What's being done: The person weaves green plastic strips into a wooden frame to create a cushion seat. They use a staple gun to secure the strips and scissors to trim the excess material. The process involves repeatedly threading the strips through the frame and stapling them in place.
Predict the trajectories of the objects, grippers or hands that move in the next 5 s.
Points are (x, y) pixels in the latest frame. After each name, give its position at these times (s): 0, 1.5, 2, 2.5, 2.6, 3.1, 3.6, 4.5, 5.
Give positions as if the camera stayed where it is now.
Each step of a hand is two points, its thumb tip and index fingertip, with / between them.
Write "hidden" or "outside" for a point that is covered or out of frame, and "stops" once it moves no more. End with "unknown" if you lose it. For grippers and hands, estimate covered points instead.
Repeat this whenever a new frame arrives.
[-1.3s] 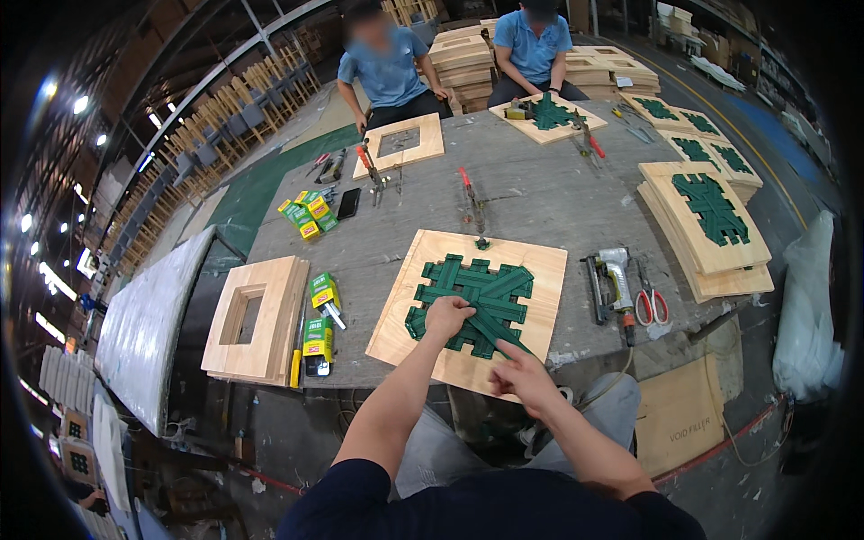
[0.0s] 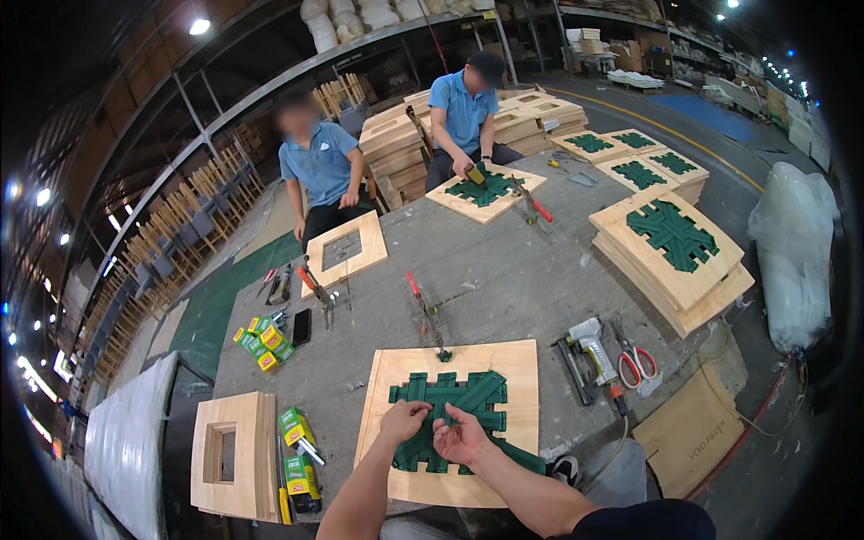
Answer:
green webbing strip: (497, 444) (481, 437) (476, 446) (470, 443) (479, 439) (474, 444) (467, 439) (477, 435) (477, 441)
left hand: (429, 409)/(429, 408) (402, 366)/(398, 361) (400, 378)/(396, 373) (411, 399)/(416, 398) (422, 398)/(425, 392) (417, 406)/(411, 389) (407, 402)/(406, 397) (415, 397)/(402, 382) (413, 398)/(400, 383)
right hand: (448, 404)/(436, 416) (540, 467)/(544, 460) (534, 494)/(540, 494) (494, 436)/(493, 428) (463, 415)/(461, 408) (430, 409)/(425, 402) (417, 392)/(416, 389) (408, 371)/(410, 367) (567, 338)/(576, 333)

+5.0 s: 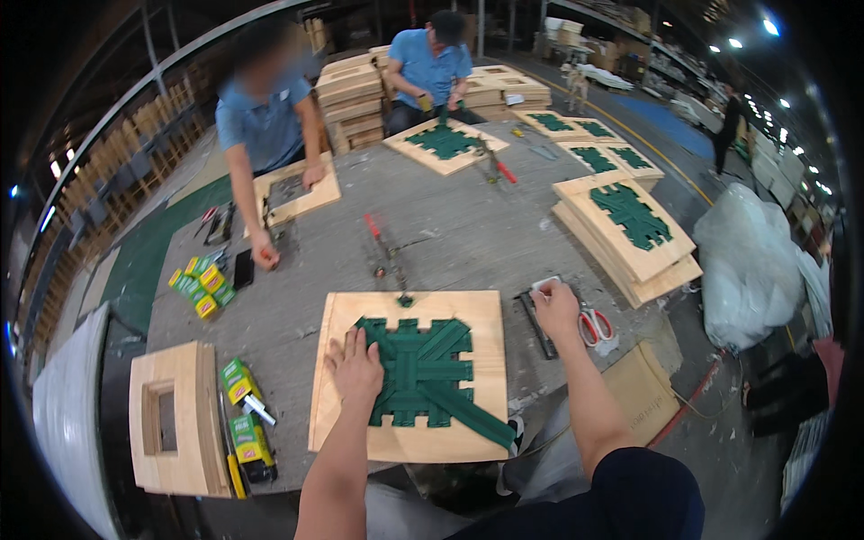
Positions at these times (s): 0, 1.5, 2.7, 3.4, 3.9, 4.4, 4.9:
silver pneumatic staple gun: (545, 310) (391, 323) (380, 328) (390, 324) (449, 321) (504, 318) (498, 328)
left hand: (372, 345)/(357, 329) (378, 342)/(361, 326) (370, 347)/(364, 337) (370, 347)/(364, 337) (370, 341)/(351, 325) (378, 337)/(357, 324) (390, 408)/(374, 390)
right hand: (534, 291)/(541, 288) (360, 314)/(371, 314) (352, 323)/(363, 323) (362, 321)/(369, 318) (427, 303)/(434, 303) (502, 310)/(515, 301) (506, 443)/(514, 417)

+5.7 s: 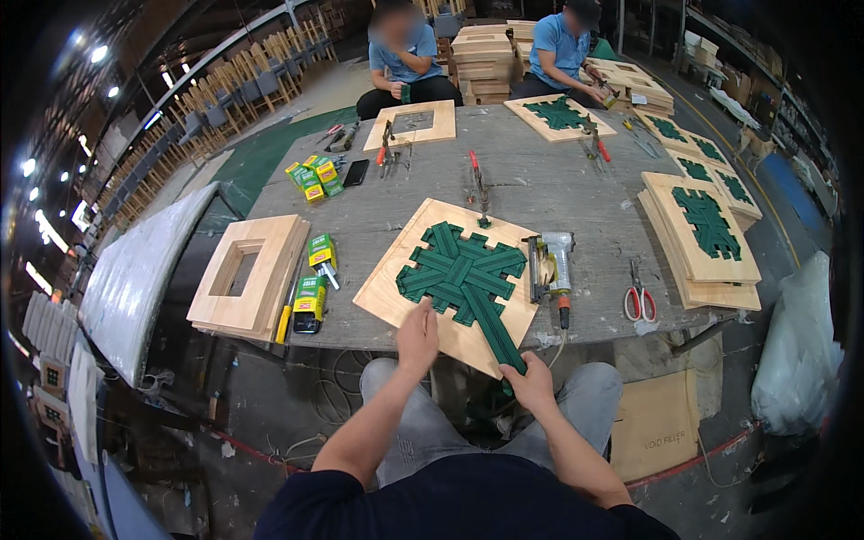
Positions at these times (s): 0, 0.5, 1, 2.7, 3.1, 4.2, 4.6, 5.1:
green webbing strip: (481, 308) (480, 322) (481, 316) (482, 324) (487, 335) (498, 319) (495, 317) (492, 303)
left hand: (432, 311)/(429, 298) (517, 367)/(530, 386) (515, 360)/(519, 385) (464, 360)/(493, 322) (462, 361)/(496, 333) (524, 375)/(526, 375) (521, 370)/(510, 381) (524, 374)/(516, 379)
right hand: (501, 367)/(515, 365) (528, 411)/(521, 420) (500, 319)/(487, 335) (502, 375)/(495, 393) (507, 388)/(502, 406) (516, 376)/(513, 384) (500, 400)/(502, 384) (549, 277)/(549, 284)

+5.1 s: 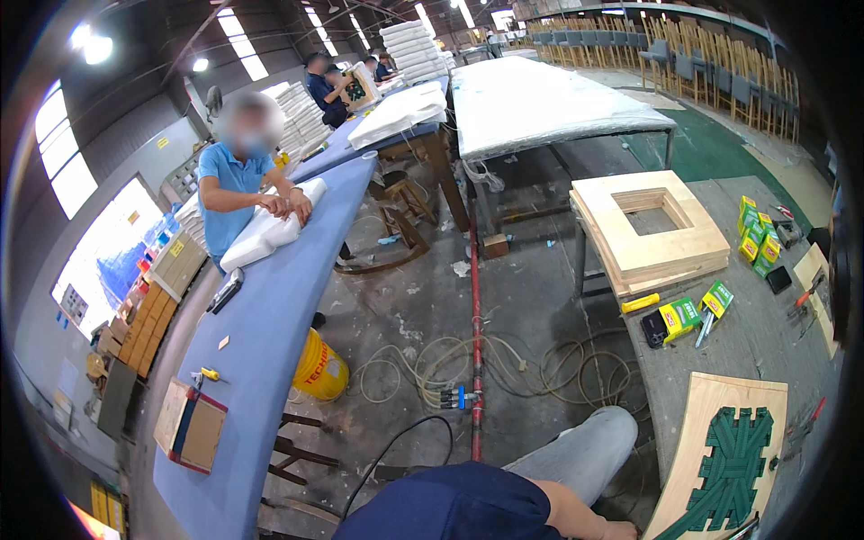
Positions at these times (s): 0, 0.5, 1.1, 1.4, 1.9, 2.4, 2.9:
green webbing strip: (702, 510) (681, 527) (688, 513) stops
silver pneumatic staple gun: (747, 531) outside hidden outside outside outside outside
right hand: outside (736, 539)/(733, 539) unknown

